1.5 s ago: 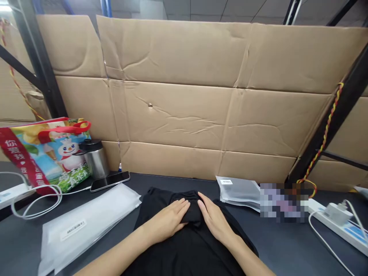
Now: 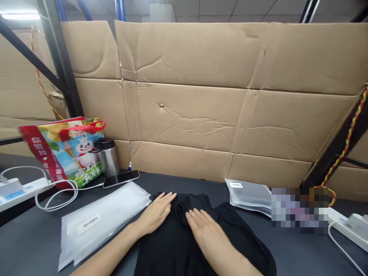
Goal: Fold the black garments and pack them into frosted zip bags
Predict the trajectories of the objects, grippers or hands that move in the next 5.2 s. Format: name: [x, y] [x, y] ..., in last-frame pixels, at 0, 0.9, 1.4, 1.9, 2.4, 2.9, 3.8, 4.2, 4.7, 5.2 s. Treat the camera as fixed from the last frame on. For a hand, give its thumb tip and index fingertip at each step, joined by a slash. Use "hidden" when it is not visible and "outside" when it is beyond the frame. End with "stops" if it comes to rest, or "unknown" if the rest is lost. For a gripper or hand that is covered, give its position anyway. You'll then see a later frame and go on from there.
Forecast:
black garment: [185, 210] [197, 213] [202, 209] [197, 220] [196, 229] [193, 227] [188, 204] [187, 201] [189, 203] [190, 202]
frosted zip bag: [102, 218] [105, 215] [143, 207] [184, 201] [187, 199] [185, 201] [182, 200] [183, 201] [186, 204] [187, 203]
left hand: [169, 206]/[178, 195] [115, 226]/[119, 215] [160, 205]/[164, 203] [196, 216]/[200, 217] [192, 204]/[197, 203] [194, 206]/[197, 212] [198, 207]/[202, 210] [200, 207]/[204, 212] [170, 219]/[190, 202] [197, 226]/[203, 205]
right hand: [200, 231]/[185, 215] [194, 221]/[193, 202] [204, 211]/[199, 206] [209, 234]/[191, 220] [207, 250]/[189, 226] [193, 234]/[179, 220] [195, 211]/[191, 198] [195, 208]/[192, 200] [212, 215]/[203, 204] [222, 216]/[208, 201]

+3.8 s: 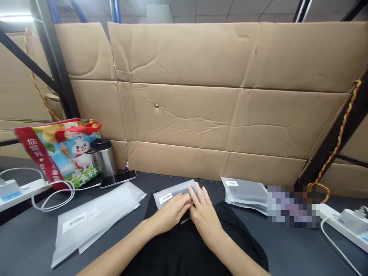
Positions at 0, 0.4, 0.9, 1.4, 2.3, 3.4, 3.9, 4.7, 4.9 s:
frosted zip bag: [177, 199] [179, 200] [181, 203] [182, 202] [180, 204] [179, 205] [184, 200] [243, 188] [243, 188]
left hand: [192, 205]/[196, 208] [194, 205]/[198, 210] [165, 218]/[185, 200] [191, 225]/[198, 203] [160, 227]/[163, 231] [182, 210]/[183, 196] [160, 186]/[166, 180] [175, 208]/[176, 194] [176, 209]/[176, 194]
right hand: [190, 210]/[186, 197] [191, 207]/[188, 199] [206, 214]/[198, 202] [216, 215]/[203, 200] [212, 214]/[209, 221] [182, 229]/[185, 196] [187, 204]/[177, 195] [241, 188]/[240, 178] [241, 189]/[240, 181]

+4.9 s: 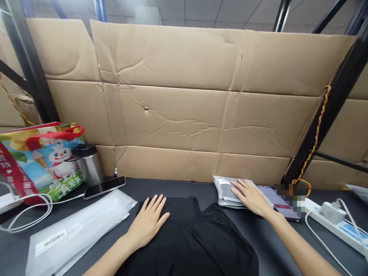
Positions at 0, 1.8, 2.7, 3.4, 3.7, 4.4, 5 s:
black garment: [189, 242] [185, 253] [186, 233] [185, 226] [184, 226] [181, 228] [182, 231]
left hand: [168, 215]/[169, 199] [120, 251]/[114, 263] [149, 241]/[158, 217] [224, 259]/[220, 222] [219, 245]/[219, 223] [221, 232]/[220, 230] [227, 252]/[226, 224]
right hand: [233, 190]/[232, 182] [239, 232]/[230, 226] [219, 240]/[213, 215] [235, 251]/[220, 222] [233, 245]/[223, 219] [230, 235]/[220, 216] [241, 224]/[222, 209]

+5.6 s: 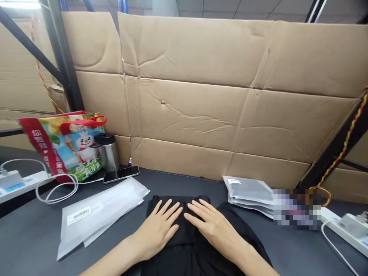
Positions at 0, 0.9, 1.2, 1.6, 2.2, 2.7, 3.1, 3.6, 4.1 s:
black garment: [184, 219] [180, 217] [182, 216] [180, 216] [181, 211] [177, 215] [193, 216] [192, 213] [193, 212]
frosted zip bag: [98, 210] [98, 210] [98, 210] [98, 210] [98, 210] [98, 210] [98, 210] [98, 210] [107, 207]
left hand: [177, 227]/[186, 210] [205, 245]/[208, 214] [197, 230]/[205, 211] [200, 232]/[205, 211] [171, 212]/[179, 196] [170, 211]/[172, 195] [171, 213]/[176, 199] [124, 215]/[127, 199] [114, 216]/[118, 209]
right hand: [198, 221]/[185, 213] [214, 203]/[211, 193] [208, 210]/[209, 196] [206, 216]/[206, 197] [195, 220]/[178, 195] [186, 225]/[177, 205] [195, 234]/[192, 205] [191, 229]/[188, 208] [196, 220]/[190, 208]

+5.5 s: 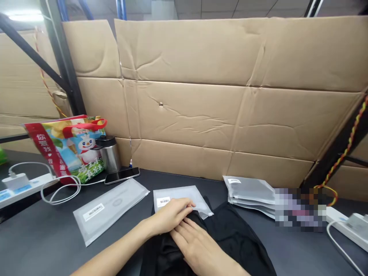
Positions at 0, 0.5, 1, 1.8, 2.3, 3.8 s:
black garment: [185, 232] [186, 226] [182, 203] [186, 204] [184, 202] [183, 199]
left hand: [193, 208]/[197, 209] [192, 205]/[195, 209] [198, 202]/[200, 208] [184, 235]/[194, 213] [213, 213]/[214, 214] [171, 191]/[177, 182]
right hand: [183, 242]/[171, 225] [197, 230]/[192, 216] [194, 208]/[189, 197] [219, 215]/[208, 205] [219, 213]/[215, 217] [188, 209]/[184, 195]

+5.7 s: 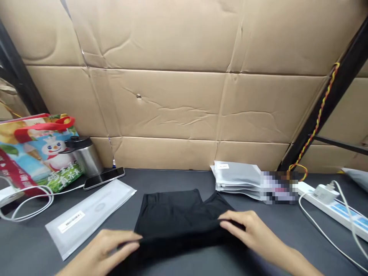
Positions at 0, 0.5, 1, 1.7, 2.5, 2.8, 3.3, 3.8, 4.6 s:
black garment: [181, 228] [178, 208] [185, 209] [189, 209] [163, 213] [164, 213] [168, 214] [171, 212] [175, 209]
left hand: [138, 232]/[142, 236] [152, 185]/[154, 179] [152, 213]/[159, 199] [181, 209]/[188, 194] [154, 215]/[160, 198] [155, 215]/[160, 199] [188, 227]/[190, 196] [197, 218]/[198, 197] [157, 210]/[165, 192]
right hand: [224, 225]/[217, 224] [211, 202]/[202, 193] [221, 222]/[217, 199] [242, 209]/[220, 198] [179, 221]/[177, 200] [183, 219]/[173, 206] [201, 191]/[199, 182] [202, 197]/[203, 180] [155, 220]/[164, 193]

